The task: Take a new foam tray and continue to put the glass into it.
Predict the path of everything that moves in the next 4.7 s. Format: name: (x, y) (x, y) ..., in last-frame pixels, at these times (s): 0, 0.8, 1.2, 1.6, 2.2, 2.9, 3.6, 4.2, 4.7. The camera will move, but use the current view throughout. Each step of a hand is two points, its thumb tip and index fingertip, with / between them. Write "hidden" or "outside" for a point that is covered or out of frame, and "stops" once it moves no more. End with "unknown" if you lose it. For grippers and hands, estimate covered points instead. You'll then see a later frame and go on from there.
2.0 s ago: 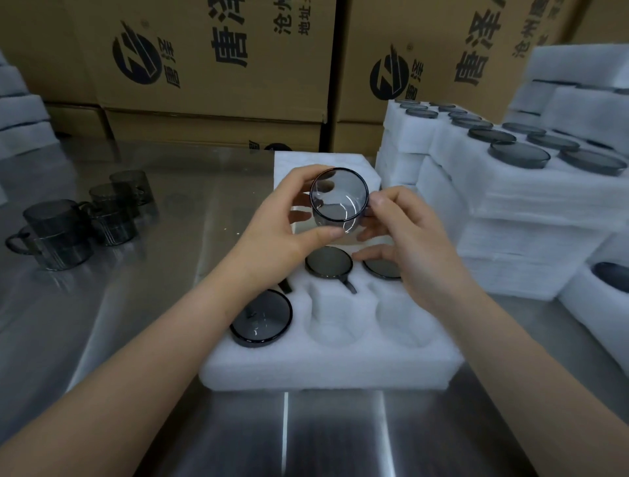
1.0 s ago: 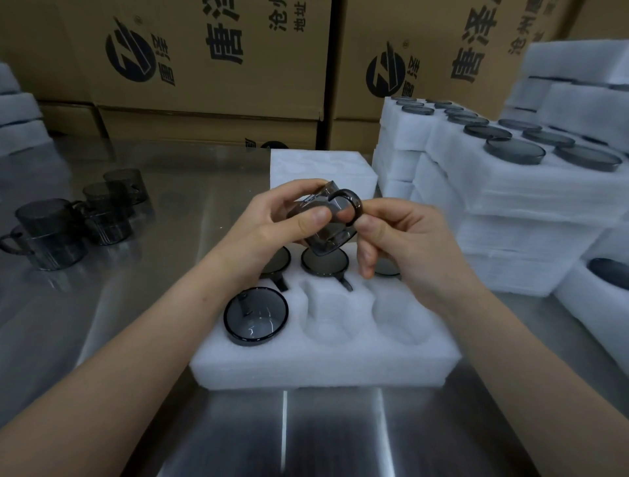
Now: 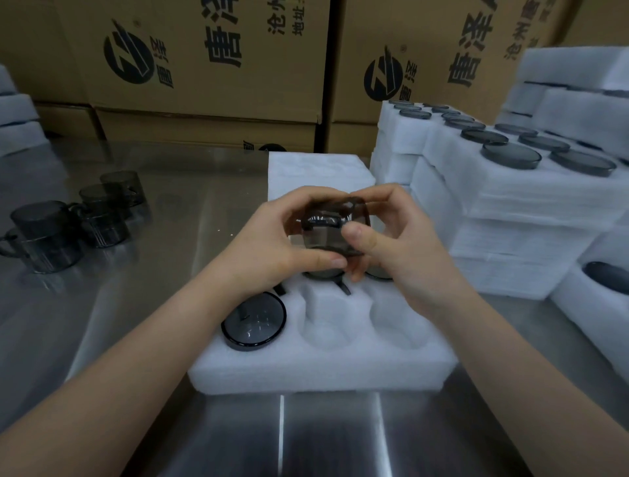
smoky gray glass cup with handle: (334, 226) (336, 216) (344, 236) (339, 237) (341, 230) (341, 225) (357, 231) (355, 232) (341, 232)
left hand: (345, 266)/(344, 197) (339, 247)/(340, 196) (347, 272)/(358, 199) (341, 268)/(344, 164) (355, 256)/(356, 179) (374, 267)/(351, 161) (359, 258)/(371, 166) (362, 266)/(364, 174) (326, 263)/(367, 180)
right hand: (342, 226)/(351, 203) (356, 225)/(352, 195) (363, 188)/(376, 217) (339, 223)/(327, 191) (354, 192)/(328, 200) (359, 195)/(330, 190) (368, 174)/(318, 182) (371, 186)/(370, 206) (341, 222)/(338, 181)

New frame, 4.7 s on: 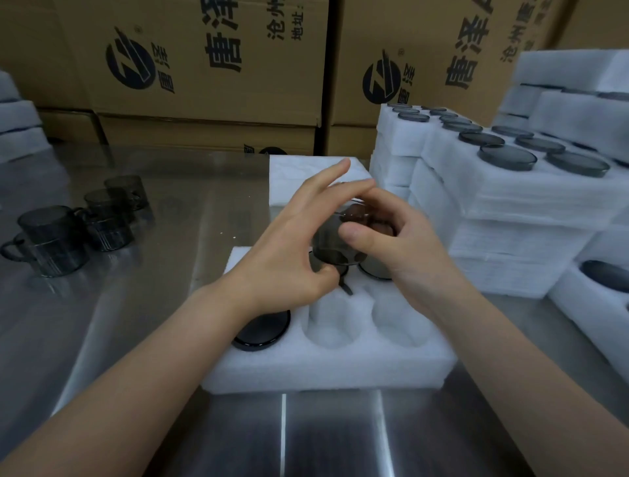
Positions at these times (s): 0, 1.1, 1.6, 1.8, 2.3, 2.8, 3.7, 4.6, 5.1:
smoky gray glass cup with handle: (343, 234) (341, 259) (327, 308) (324, 310) (324, 319) (324, 319) (332, 319) stops
smoky gray glass cup with handle: (107, 204) (107, 204) (107, 204) (107, 204) (107, 204) (107, 204) (143, 197) (342, 200) (345, 234)
left hand: (328, 264)/(367, 183) (270, 216)/(292, 204) (281, 231)/(293, 230) (281, 233)/(294, 231) (285, 232)/(300, 232) (183, 187)/(173, 166) (139, 191)/(135, 194) (347, 229)/(328, 157) (346, 251)/(349, 208)
right hand: (342, 224)/(339, 184) (330, 241)/(348, 226) (293, 276)/(323, 286) (295, 279)/(323, 282) (275, 325)/(292, 255) (291, 297)/(292, 273) (284, 300)/(280, 268) (366, 187)/(339, 180) (340, 194)/(350, 209)

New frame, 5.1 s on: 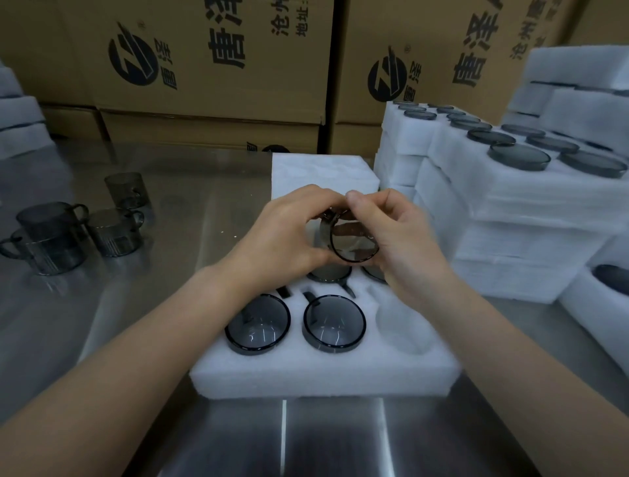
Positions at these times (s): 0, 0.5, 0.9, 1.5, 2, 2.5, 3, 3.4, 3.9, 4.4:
smoky gray glass cup with handle: (349, 236) (344, 216) (341, 215) (334, 207) (335, 224) (328, 211) (334, 223) (333, 211) (339, 218) (333, 218)
left hand: (349, 252)/(353, 208) (343, 244)/(343, 196) (342, 248)/(337, 192) (336, 236)/(331, 177) (332, 242)/(347, 190) (343, 247)/(335, 184) (342, 257)/(350, 190) (325, 231)/(349, 179) (352, 244)/(343, 184) (309, 231)/(349, 189)
right hand: (344, 194)/(353, 208) (330, 242)/(336, 197) (366, 200)/(343, 191) (363, 198)/(337, 181) (356, 190)/(370, 212) (353, 222)/(350, 193) (362, 195)/(371, 213) (364, 194)/(345, 204) (370, 191)/(354, 209) (361, 190)/(379, 235)

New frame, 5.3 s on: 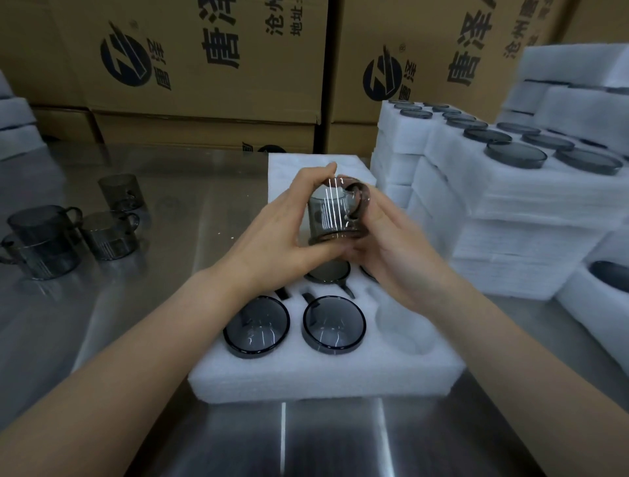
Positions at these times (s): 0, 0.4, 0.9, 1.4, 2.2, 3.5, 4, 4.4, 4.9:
smoky gray glass cup with handle: (337, 208) (346, 213) (353, 214) (348, 214) (352, 219) (348, 216) (346, 224) (345, 222) (338, 208)
left hand: (353, 243)/(339, 166) (352, 239)/(343, 183) (358, 248)/(351, 189) (351, 257)/(349, 171) (354, 254)/(367, 171) (334, 240)/(352, 167) (357, 254)/(353, 176) (345, 254)/(360, 179) (339, 235)/(338, 170)
right hand: (358, 196)/(330, 181) (360, 183)/(345, 163) (381, 179)/(349, 173) (370, 174)/(321, 193) (371, 173)/(323, 181) (371, 185)/(341, 181) (358, 196)/(359, 208) (369, 184)/(357, 207) (358, 200)/(351, 186)

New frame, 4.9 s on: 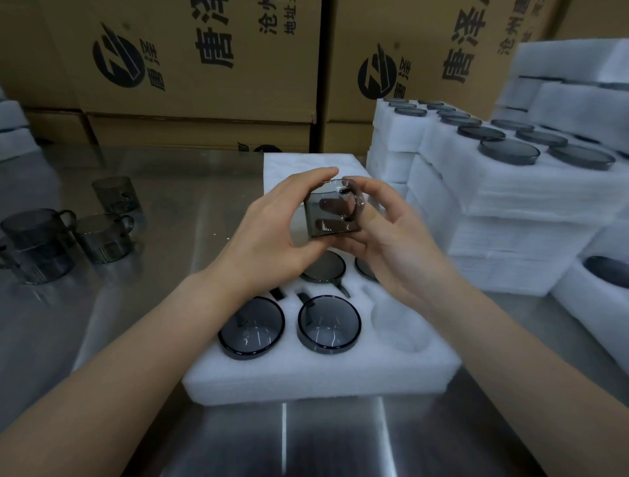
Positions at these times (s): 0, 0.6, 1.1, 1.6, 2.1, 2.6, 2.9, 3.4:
smoky gray glass cup with handle: (332, 208) (339, 202) (384, 230) (398, 309) (401, 306) (391, 322) (392, 322) (398, 318)
left hand: (334, 234)/(332, 169) (345, 231)/(328, 161) (312, 204)/(324, 207) (305, 206)/(317, 217) (306, 208)/(319, 220) (307, 211)/(318, 223) (295, 226)/(303, 219) (297, 414)/(223, 293)
right hand: (352, 199)/(344, 185) (371, 182)/(348, 191) (383, 195)/(370, 195) (370, 292)/(367, 273) (357, 319)/(350, 282) (353, 333)/(346, 254) (354, 333)/(342, 258) (359, 299)/(355, 265)

